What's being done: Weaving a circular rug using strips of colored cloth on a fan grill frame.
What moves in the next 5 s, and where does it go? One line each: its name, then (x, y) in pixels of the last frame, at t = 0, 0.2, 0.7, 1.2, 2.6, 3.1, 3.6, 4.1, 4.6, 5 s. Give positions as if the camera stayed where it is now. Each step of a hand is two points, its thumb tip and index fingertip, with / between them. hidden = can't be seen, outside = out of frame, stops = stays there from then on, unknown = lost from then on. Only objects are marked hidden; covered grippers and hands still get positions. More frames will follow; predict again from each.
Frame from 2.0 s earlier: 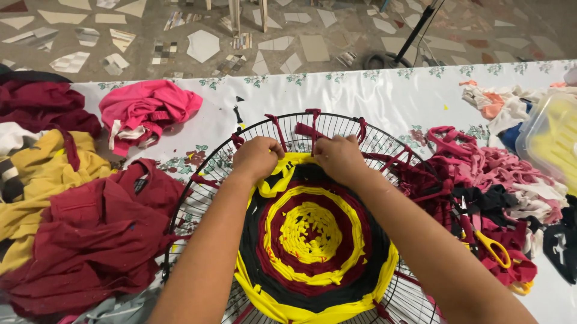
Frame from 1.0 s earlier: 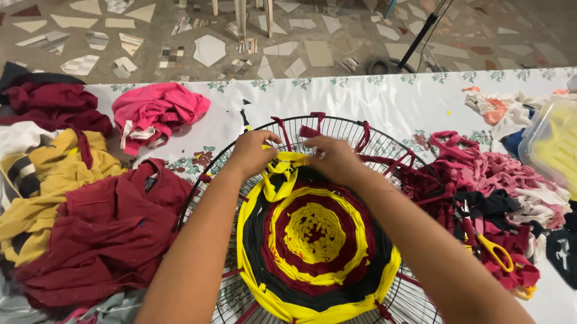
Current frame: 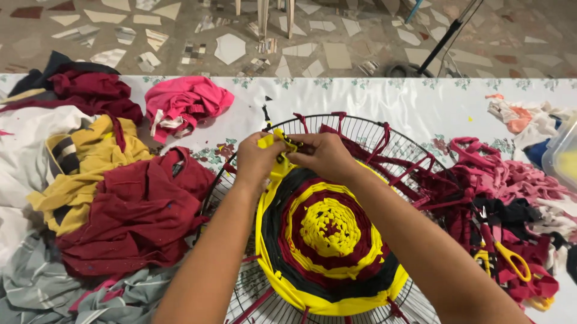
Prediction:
yellow cloth strip: (278, 155) (287, 162) (283, 150) (279, 159) (308, 209) (289, 231) (299, 228) (311, 218) (305, 211) (305, 217)
left hand: (284, 144)/(279, 138) (283, 140)/(282, 142) (279, 164)/(281, 149) (277, 169)/(275, 160) (258, 190)/(245, 183) (279, 188)/(257, 181) (276, 190)/(260, 182) (253, 171)/(262, 171) (257, 219)/(261, 215) (222, 235)/(232, 224)
right hand: (289, 160)/(290, 141) (292, 153)/(292, 144) (293, 164)/(288, 162) (312, 149)/(295, 130) (324, 255)/(317, 252) (303, 265)/(300, 259) (319, 274)/(318, 250) (333, 270)/(322, 248) (320, 253)/(306, 230) (331, 276)/(323, 262)

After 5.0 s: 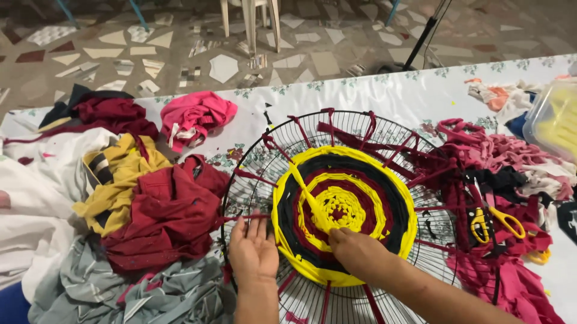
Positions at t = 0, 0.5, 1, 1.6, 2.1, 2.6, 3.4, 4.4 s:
yellow cloth strip: (312, 202) (264, 183) (261, 201) (264, 202) (265, 225) (296, 234) (330, 245) (308, 238)
left hand: (239, 223)/(247, 214) (249, 220)/(256, 214) (256, 223)/(264, 214) (257, 225)/(266, 216) (282, 239)/(279, 234) (277, 230)/(271, 223) (266, 199)/(260, 202) (280, 194)/(271, 201)
right hand: (341, 251)/(333, 239) (272, 213)/(265, 210) (271, 216)/(254, 188) (273, 219)/(269, 214) (284, 242)/(266, 221) (314, 240)/(303, 230) (349, 267)/(373, 269) (338, 261)/(354, 264)

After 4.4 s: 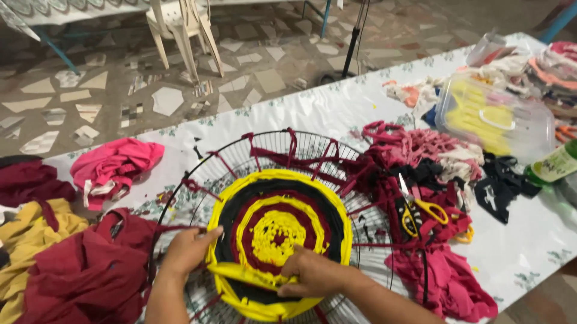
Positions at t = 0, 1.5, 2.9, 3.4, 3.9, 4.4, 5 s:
yellow cloth strip: (248, 274) (247, 274) (245, 276) (246, 278) (247, 277) (248, 275) (261, 252)
left hand: (217, 232)/(212, 241) (224, 225)/(222, 237) (219, 210)/(224, 230) (218, 213)/(220, 236) (218, 214)/(216, 234) (218, 210)/(216, 232) (211, 250)/(213, 250)
right hand: (283, 291)/(299, 290) (280, 293)/(295, 288) (280, 295)/(292, 289) (280, 296)/(293, 291) (282, 295)/(292, 289) (277, 293)/(290, 290) (301, 233)/(304, 233)

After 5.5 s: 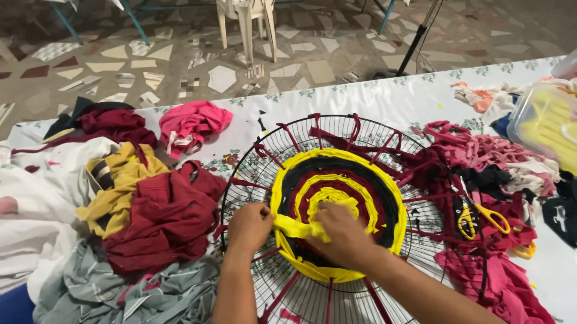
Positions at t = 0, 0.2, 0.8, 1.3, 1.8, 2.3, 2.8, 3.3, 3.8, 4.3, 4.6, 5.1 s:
yellow cloth strip: (299, 229) (336, 214) (342, 222) (281, 236) (280, 234) (292, 237) (317, 235) (316, 236) (315, 232) (290, 261) (296, 266) (309, 266)
left hand: (270, 219)/(267, 220) (269, 221)/(267, 222) (289, 178)/(283, 177) (289, 173)/(286, 179) (281, 192)/(285, 173) (282, 237)/(287, 235) (286, 240)/(292, 238) (282, 259)/(286, 251) stops
right hand: (307, 238)/(313, 219) (289, 241)/(280, 217) (297, 256)/(286, 237) (296, 253)/(285, 238) (294, 244)/(290, 239) (302, 243)/(298, 237) (342, 233)/(342, 228) (355, 230)/(344, 225) (347, 215)/(341, 212) (303, 288)/(299, 287) (308, 298)/(290, 289) (335, 266)/(328, 269)

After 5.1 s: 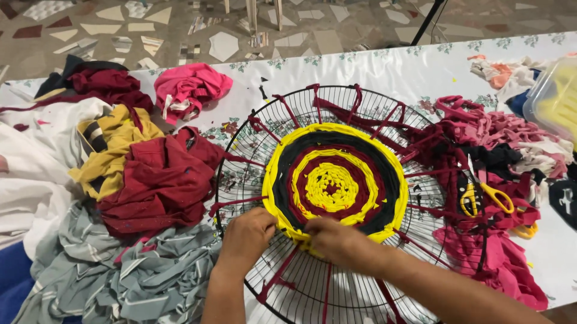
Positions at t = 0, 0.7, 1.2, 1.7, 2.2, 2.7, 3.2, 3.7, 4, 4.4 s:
yellow cloth strip: (298, 238) (303, 243) (305, 254) (314, 246) (313, 247) (294, 237) (289, 230) (310, 238) (326, 209) (320, 218)
left hand: (271, 228)/(273, 223) (276, 232)/(278, 229) (277, 242)/(284, 239) (292, 243)/(293, 236) (261, 212)/(278, 194) (267, 221)/(263, 211) (266, 221)/(267, 199) (278, 217)/(273, 197) (280, 215)/(279, 202) (282, 215)/(283, 211)
right hand: (324, 240)/(317, 243) (316, 262)/(309, 245) (318, 261)/(315, 260) (340, 255)/(335, 246) (347, 258)/(329, 241) (311, 244)/(308, 234) (320, 247)/(304, 226) (332, 250)/(340, 246) (376, 196)/(363, 194) (361, 208)/(357, 200)

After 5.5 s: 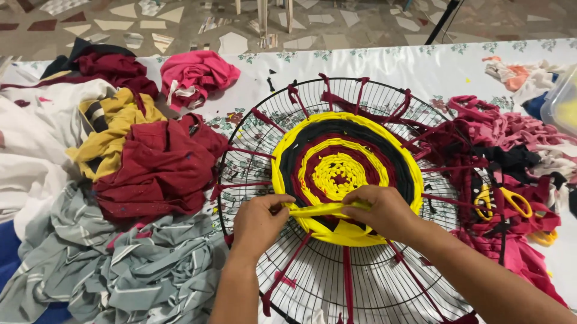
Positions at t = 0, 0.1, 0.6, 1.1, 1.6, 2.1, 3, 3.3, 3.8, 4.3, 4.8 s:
yellow cloth strip: (320, 210) (322, 210) (340, 231) (342, 240) (356, 231) (330, 249) (386, 250) (383, 239) (379, 253) (372, 254) (379, 256)
left hand: (284, 212)/(293, 203) (288, 219)/(295, 211) (314, 242)/(319, 236) (305, 244)/(312, 243) (306, 247)/(313, 244) (308, 246)/(314, 245) (310, 246)/(312, 249) (325, 245)/(328, 240) (326, 253)/(326, 254) (323, 255)/(323, 256) (332, 252)/(333, 254)
right hand: (347, 213)/(346, 203) (348, 211)/(346, 205) (363, 226)/(355, 219) (384, 249)/(365, 236) (393, 228)/(378, 208) (359, 280)/(347, 272) (400, 245)/(386, 245) (398, 234)/(391, 233) (401, 252)/(376, 251) (388, 250)/(401, 256) (397, 260)/(393, 259)

